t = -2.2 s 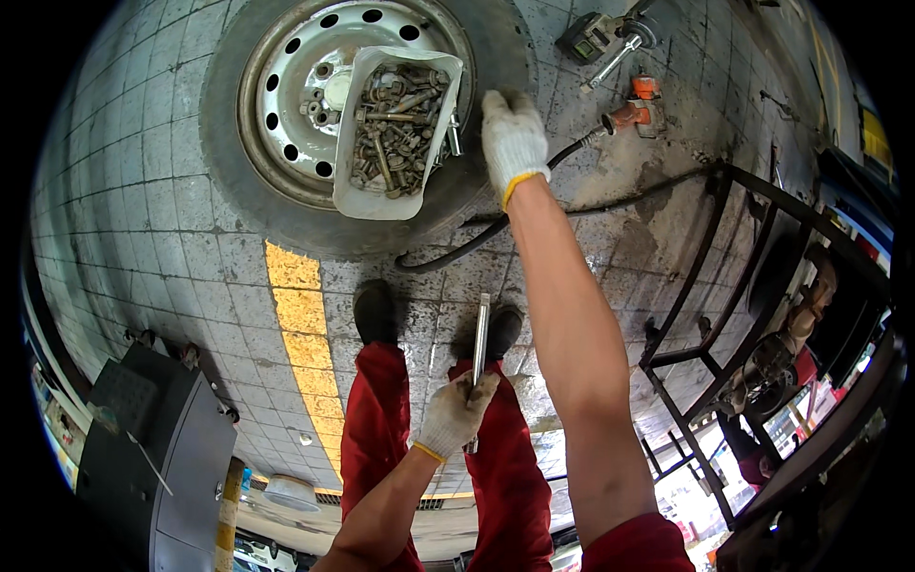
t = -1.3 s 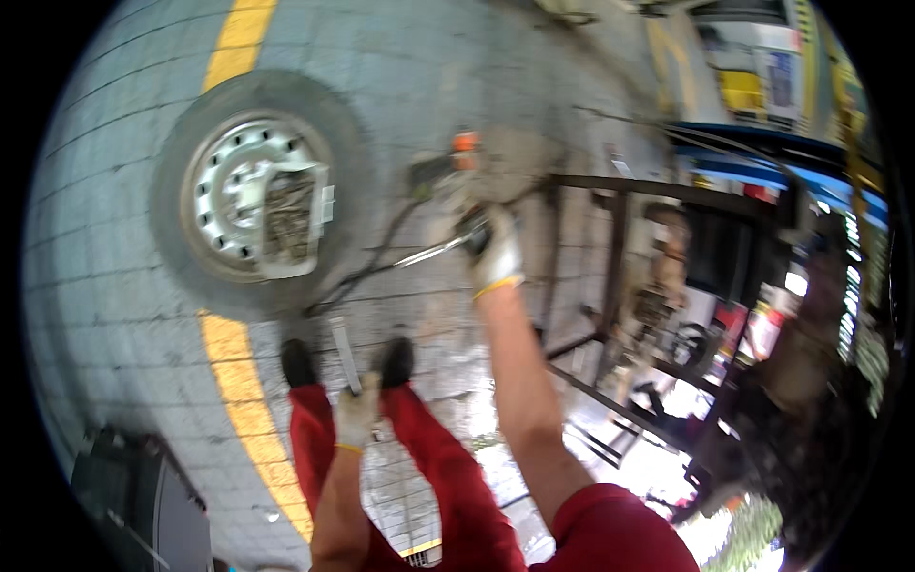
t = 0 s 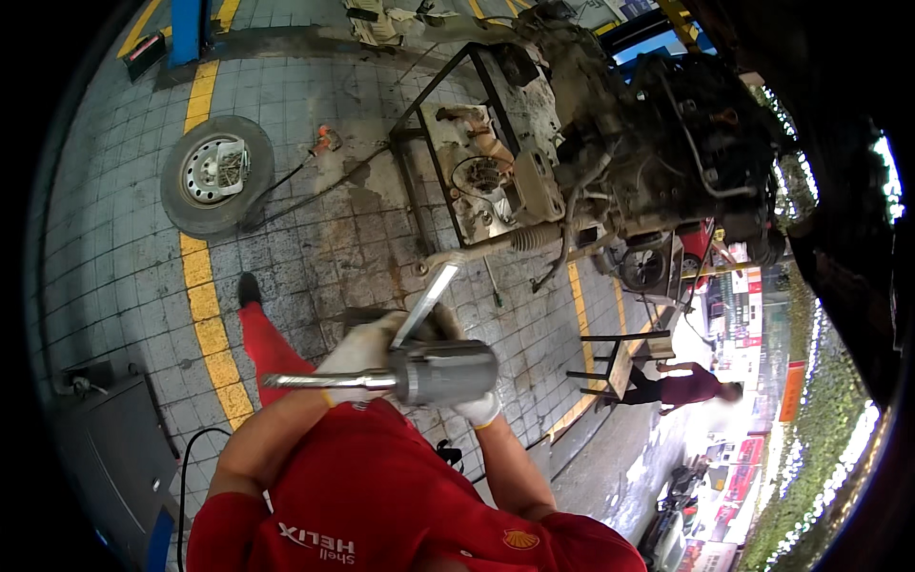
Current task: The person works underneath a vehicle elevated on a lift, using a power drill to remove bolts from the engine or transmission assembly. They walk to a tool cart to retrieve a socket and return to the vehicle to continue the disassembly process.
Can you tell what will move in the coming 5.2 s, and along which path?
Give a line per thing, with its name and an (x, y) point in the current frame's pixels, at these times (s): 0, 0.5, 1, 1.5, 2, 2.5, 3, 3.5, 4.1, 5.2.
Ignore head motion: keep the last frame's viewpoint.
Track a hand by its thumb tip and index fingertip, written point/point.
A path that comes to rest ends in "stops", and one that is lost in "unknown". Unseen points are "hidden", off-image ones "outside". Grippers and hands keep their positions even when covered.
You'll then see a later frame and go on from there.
cordless impact wrench: (429, 360) (553, 432) (537, 471) (533, 478) (525, 473) (527, 518) (536, 527) (524, 516) (539, 467) (584, 324)
chrome socket extension bar: (422, 309) (521, 385) (499, 281) (533, 282) (606, 346) (581, 366) (594, 382) (569, 376) (592, 356) (589, 243)
left hand: (406, 349)/(419, 326) (529, 414)/(504, 385) (516, 224)/(513, 273) (560, 252)/(547, 292) (625, 335)/(610, 355) (619, 278)/(604, 286) (612, 215)/(625, 244) (583, 229)/(592, 262) (612, 296)/(608, 304) (595, 250)/(582, 233)
right hand: (433, 368)/(446, 309) (558, 435)/(558, 406) (514, 471)/(524, 449) (515, 477)/(536, 445) (512, 476)/(527, 463) (517, 510)/(529, 494) (524, 529)/(550, 498) (515, 515)/(528, 499) (551, 472)/(543, 458) (599, 316)/(587, 301)

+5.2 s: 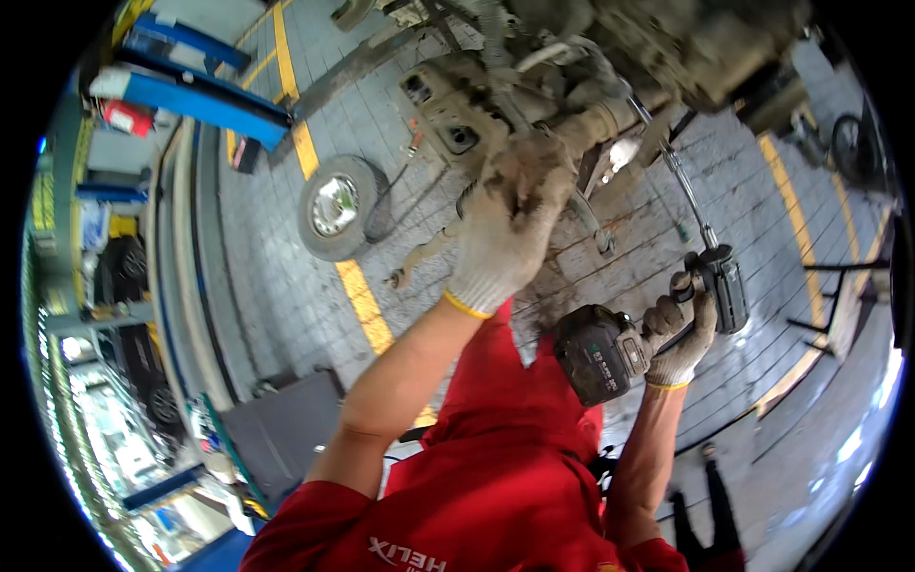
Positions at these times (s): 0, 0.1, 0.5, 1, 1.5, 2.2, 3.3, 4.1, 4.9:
cordless impact wrench: (665, 322) (666, 325) (671, 317) (674, 316) (664, 322) (661, 322) (655, 314) (655, 316) (675, 347)
chrome socket extension bar: (661, 147) (654, 131) (673, 149) (669, 147) hidden hidden hidden (657, 118) (666, 124)
left hand: (560, 184)/(544, 152) (538, 171)/(510, 131) (470, 106)/(433, 82) (451, 118)/(417, 99) (460, 92)/(428, 70) (457, 65)/(455, 83) (519, 76)/(495, 91) (571, 17)/(574, 26) (548, 38)/(543, 44)
right hand: (704, 302)/(687, 265) (708, 300)/(691, 263) (725, 288)/(704, 250) (715, 278)/(707, 247) (715, 284)/(691, 256) (716, 292)/(693, 265) (716, 285)/(696, 266) (706, 295)/(687, 282) (727, 332)/(707, 303)

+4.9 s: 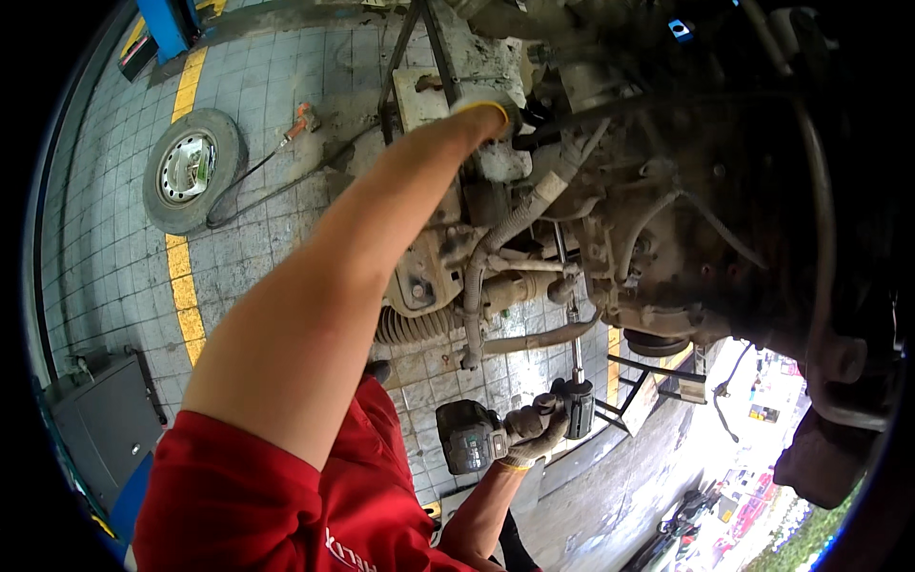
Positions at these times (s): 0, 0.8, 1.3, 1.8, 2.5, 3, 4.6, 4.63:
cordless impact wrench: (522, 423) (524, 501) (548, 539) (534, 548) (574, 559) (590, 526) (640, 395) (636, 394)
chrome socket extension bar: (563, 257) (579, 461) (634, 484) (615, 464) (665, 486) (643, 455) (631, 343) (629, 344)
left hand: (495, 123)/(488, 125) (429, 238)/(422, 208) (535, 399)/(542, 378) (565, 460)/(562, 459) (660, 562)/(685, 561) (589, 509)/(583, 507) (602, 351)/(606, 363) (601, 352)/(605, 365)
right hand: (564, 418)/(553, 397) (556, 472)/(552, 447) (542, 509)/(539, 493) (524, 528)/(524, 515) (552, 541)/(559, 525) (564, 526)/(561, 512) (595, 411)/(593, 402) (590, 411)/(591, 400)

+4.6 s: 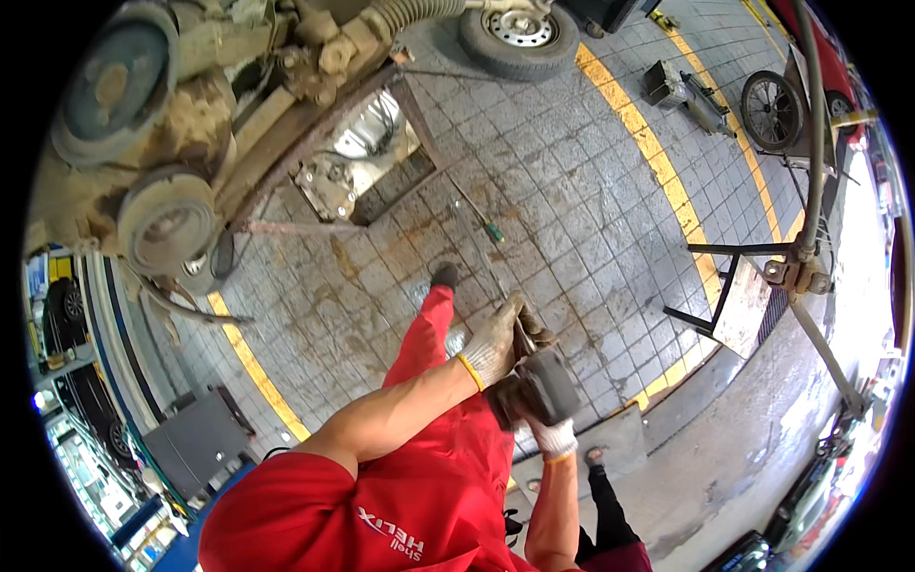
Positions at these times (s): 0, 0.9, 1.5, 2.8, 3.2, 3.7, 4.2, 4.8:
cordless impact wrench: (538, 390) (548, 232) (553, 233) (541, 223) stops
chrome socket extension bar: (493, 279) (542, 150) (538, 159) (477, 193) stops
left hand: (514, 292)/(527, 315) (562, 246)/(554, 239) (421, 396)/(414, 399) (358, 475)/(358, 470) (292, 433)/(294, 426) (135, 349)/(140, 339) (138, 177)/(150, 168) (191, 117)/(205, 114)
right hand: (519, 399)/(526, 377) (554, 265)/(570, 252) (557, 248)/(566, 240) (544, 393)/(564, 377) (494, 411)/(507, 398) (322, 322)/(340, 294) (403, 364)/(413, 353) (318, 456)/(316, 453)

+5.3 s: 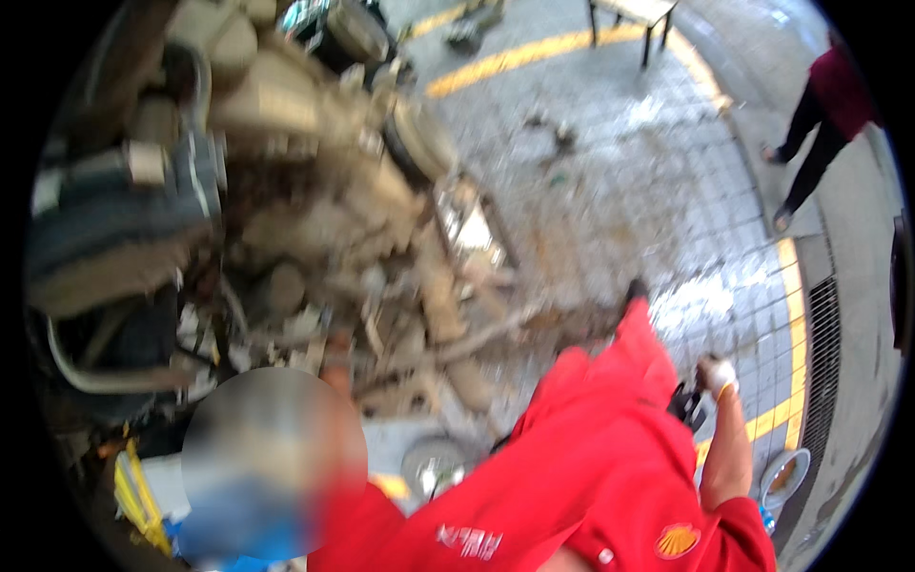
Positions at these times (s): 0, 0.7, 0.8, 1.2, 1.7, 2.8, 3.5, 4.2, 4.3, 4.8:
dark curved metal cover plate: hidden hidden hidden (338, 373) (339, 461) (491, 198) (438, 213) (447, 218) stops
left hand: (331, 314)/(339, 309) (327, 303)/(335, 295) (323, 314)/(331, 304) (342, 372)/(348, 372) (383, 506)/(387, 507) (505, 229)/(515, 230) (444, 241)/(451, 243) (642, 284)/(634, 281) (625, 312)/(615, 311) (588, 389)/(581, 390)
right hand: (697, 353)/(697, 358) (694, 356)/(695, 360) (694, 355)/(694, 361) (686, 332)/(685, 333) (679, 265)/(681, 268) (764, 290)/(763, 292) (754, 303)/(753, 307) (725, 266)/(723, 268) (719, 263)/(718, 266) (706, 268)/(708, 271)

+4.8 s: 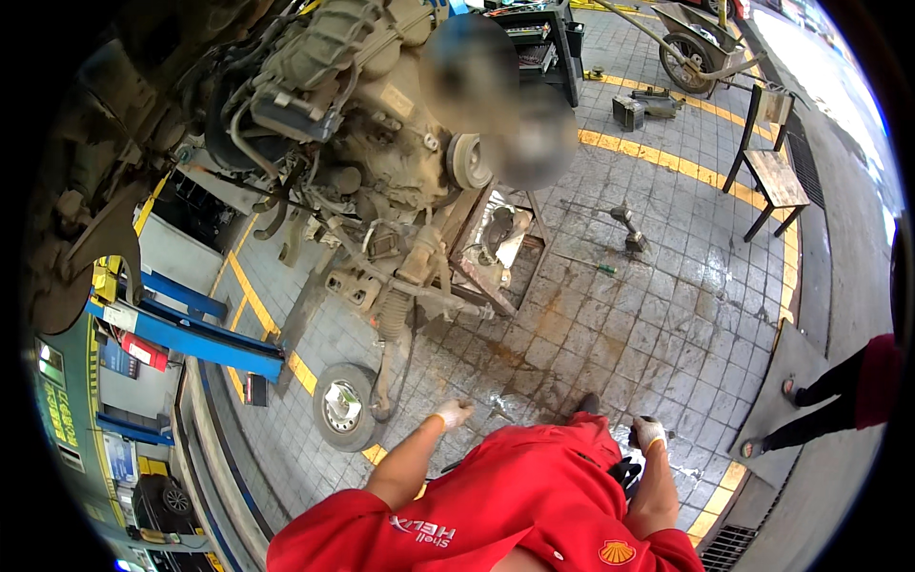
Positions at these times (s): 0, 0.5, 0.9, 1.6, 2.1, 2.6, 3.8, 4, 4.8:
left hand: (472, 410)/(468, 409) (432, 481)/(432, 480) (426, 520)/(429, 525) (441, 498)/(444, 497) (409, 483)/(415, 487) (403, 477)/(409, 483) (395, 471)/(400, 475) (397, 474)/(400, 478) (422, 465)/(425, 466)
right hand: (633, 417)/(633, 422) (592, 459)/(592, 463) (602, 491)/(602, 493) (615, 491)/(616, 495) (568, 460)/(568, 461) (523, 463)/(528, 459) (552, 482)/(554, 481) (560, 479)/(558, 480) (589, 487)/(587, 487)

